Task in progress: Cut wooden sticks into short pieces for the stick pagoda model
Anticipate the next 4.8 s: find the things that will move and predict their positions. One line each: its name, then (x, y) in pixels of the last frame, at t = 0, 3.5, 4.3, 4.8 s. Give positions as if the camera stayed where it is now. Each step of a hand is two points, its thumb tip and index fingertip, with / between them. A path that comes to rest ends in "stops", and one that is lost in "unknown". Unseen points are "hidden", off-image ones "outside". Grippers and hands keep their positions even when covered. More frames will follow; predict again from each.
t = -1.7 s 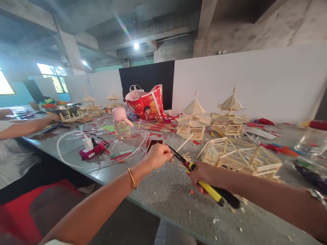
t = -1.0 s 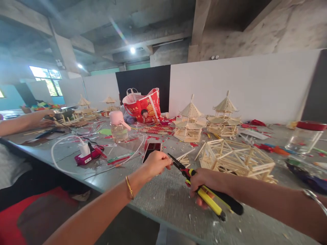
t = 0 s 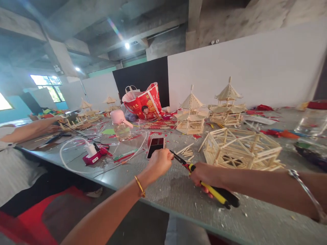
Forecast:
left hand: (171, 155)/(172, 162) (190, 126)/(188, 129) (190, 118)/(191, 122) (189, 115)/(189, 119)

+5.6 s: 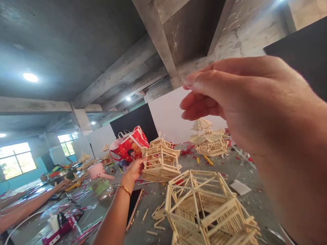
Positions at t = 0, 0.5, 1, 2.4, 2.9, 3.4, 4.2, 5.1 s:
two-tier stick pagoda model: (160, 160) (160, 160) (161, 160) (155, 167) (153, 168) (156, 166) (161, 164) (140, 140)
left hand: (147, 158)/(150, 160) (147, 156)/(149, 158) (147, 157)/(150, 159) (142, 168)/(143, 170) (144, 169)/(146, 172) (150, 169)/(151, 173) (154, 156)/(152, 159) (130, 123)/(130, 130)
right hand: (188, 81)/(188, 102) (175, 97)/(178, 115) (177, 100)/(180, 113) unknown

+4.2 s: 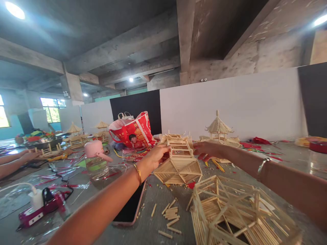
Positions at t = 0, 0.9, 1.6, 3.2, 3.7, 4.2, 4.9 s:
two-tier stick pagoda model: (178, 158) (178, 125) (209, 132) hidden hidden (234, 118) (181, 128)
left hand: (174, 147)/(172, 150) (191, 98)/(186, 107) unknown
right hand: (194, 154)/(190, 151) (201, 124)/(195, 120) (258, 142)/(225, 128) unknown

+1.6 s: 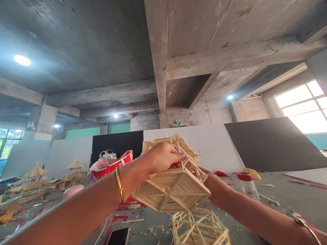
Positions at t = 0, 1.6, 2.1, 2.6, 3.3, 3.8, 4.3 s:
two-tier stick pagoda model: (172, 173) (188, 173) (184, 174) (177, 168) (163, 170) (159, 173) (161, 175)
left hand: (187, 156)/(180, 167) (207, 181)/(193, 193) (197, 185)/(189, 196) (185, 171)/(177, 181) (163, 159)/(164, 170) (152, 160)/(154, 165) (148, 164)/(150, 164)
right hand: (191, 177)/(182, 170) (206, 184)/(201, 178) (203, 186)/(197, 175) (194, 177)/(190, 169) (178, 171)/(179, 166) (177, 169)/(179, 165) (179, 171)/(183, 176)

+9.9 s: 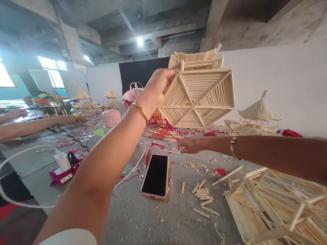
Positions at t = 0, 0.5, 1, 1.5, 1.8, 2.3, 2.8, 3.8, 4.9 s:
two-tier stick pagoda model: (197, 88) (186, 107) (204, 124) (218, 138) (218, 140) (223, 139) (226, 137) (224, 140) (221, 139)
thin wooden stick: (169, 151) (223, 146) outside (276, 126) (263, 123) (266, 128) (266, 128) (261, 131) (253, 130)
left hand: (180, 68)/(190, 75) (180, 91)/(182, 94) unknown
right hand: (180, 136)/(180, 139) (185, 139)/(186, 141) (325, 125)/outside (293, 125)/(295, 125) (282, 122)/(280, 120) (281, 126)/(279, 125) (285, 129)/(285, 127) (277, 131)/(277, 130) (270, 129)/(269, 128)

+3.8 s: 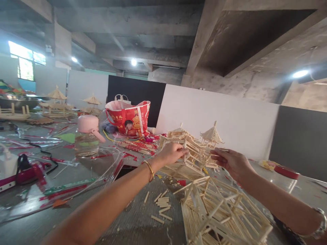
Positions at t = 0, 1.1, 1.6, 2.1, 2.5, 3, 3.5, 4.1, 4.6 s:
thin wooden stick: (207, 150) (203, 149) (202, 149) (202, 149) (201, 149) (200, 149) (199, 149) hidden hidden
right hand: (216, 151)/(216, 150) (212, 149)/(212, 148) (211, 148)/(210, 148) (211, 149)/(211, 147) (209, 149)/(212, 148) (207, 149)/(210, 146) (206, 149)/(205, 147) (203, 148)/(203, 147) (204, 148)/(204, 147)

